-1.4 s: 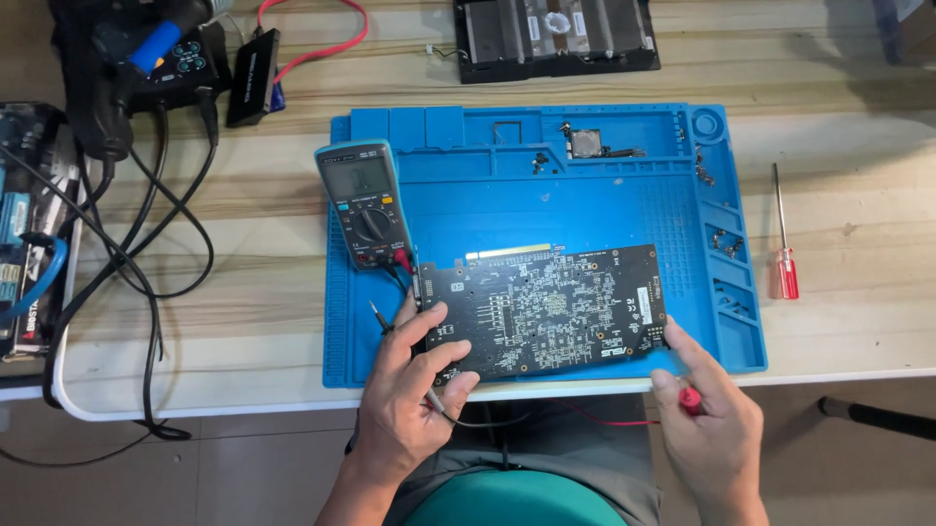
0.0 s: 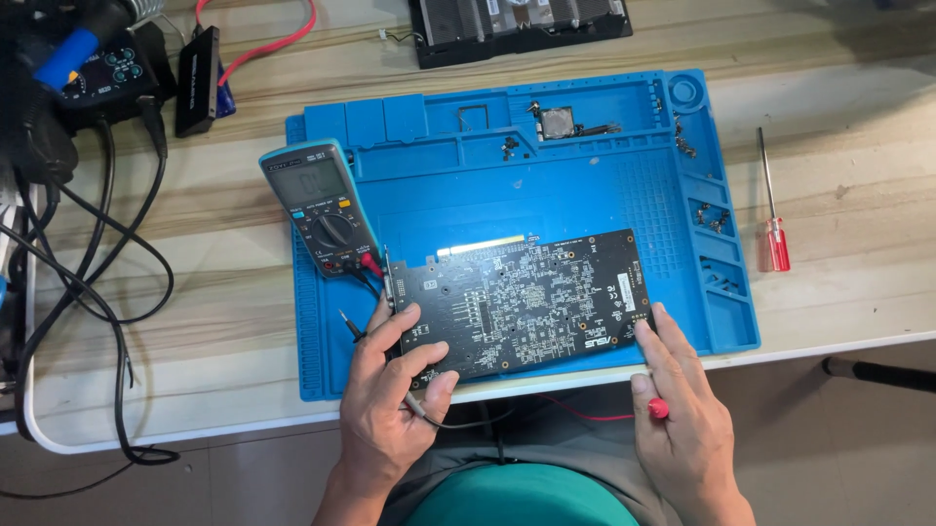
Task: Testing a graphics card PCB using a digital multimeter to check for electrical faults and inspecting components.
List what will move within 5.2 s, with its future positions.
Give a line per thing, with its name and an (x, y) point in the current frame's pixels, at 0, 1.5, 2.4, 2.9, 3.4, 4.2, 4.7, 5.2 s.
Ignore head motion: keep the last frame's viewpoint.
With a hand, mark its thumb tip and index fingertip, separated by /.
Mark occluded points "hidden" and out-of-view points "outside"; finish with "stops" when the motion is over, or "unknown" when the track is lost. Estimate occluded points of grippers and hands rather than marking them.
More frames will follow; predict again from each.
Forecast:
red multimeter probe: (658, 408) (669, 340) (668, 343) (672, 343) (678, 333) (600, 309) (607, 301) (605, 300)
black multimeter probe: (380, 365) (359, 367) stops
left hand: (451, 377)/(441, 349) (428, 385)/(412, 331) (433, 383)/(409, 325) stops
right hand: (647, 376)/(641, 325) (630, 340)/(648, 288) (631, 335)/(652, 285) (634, 335)/(653, 284) (692, 347)/(684, 315) (586, 301)/(568, 287) (596, 292)/(577, 280) (594, 291)/(575, 282)

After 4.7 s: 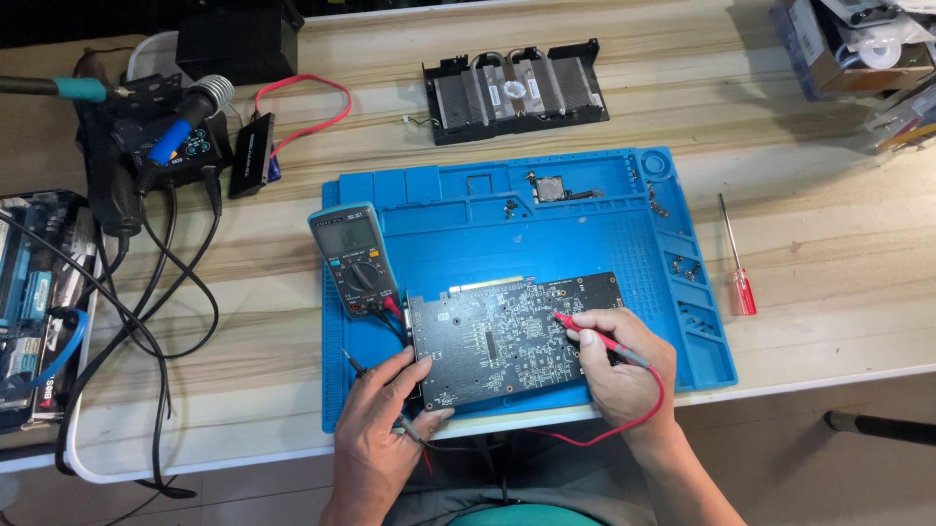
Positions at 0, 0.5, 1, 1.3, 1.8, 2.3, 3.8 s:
right hand: (590, 331)/(573, 320) (588, 330)/(571, 322) (590, 330)/(572, 322) (590, 330)/(571, 321) (591, 329)/(572, 321) (590, 327)/(572, 321) (608, 338)/(597, 305)

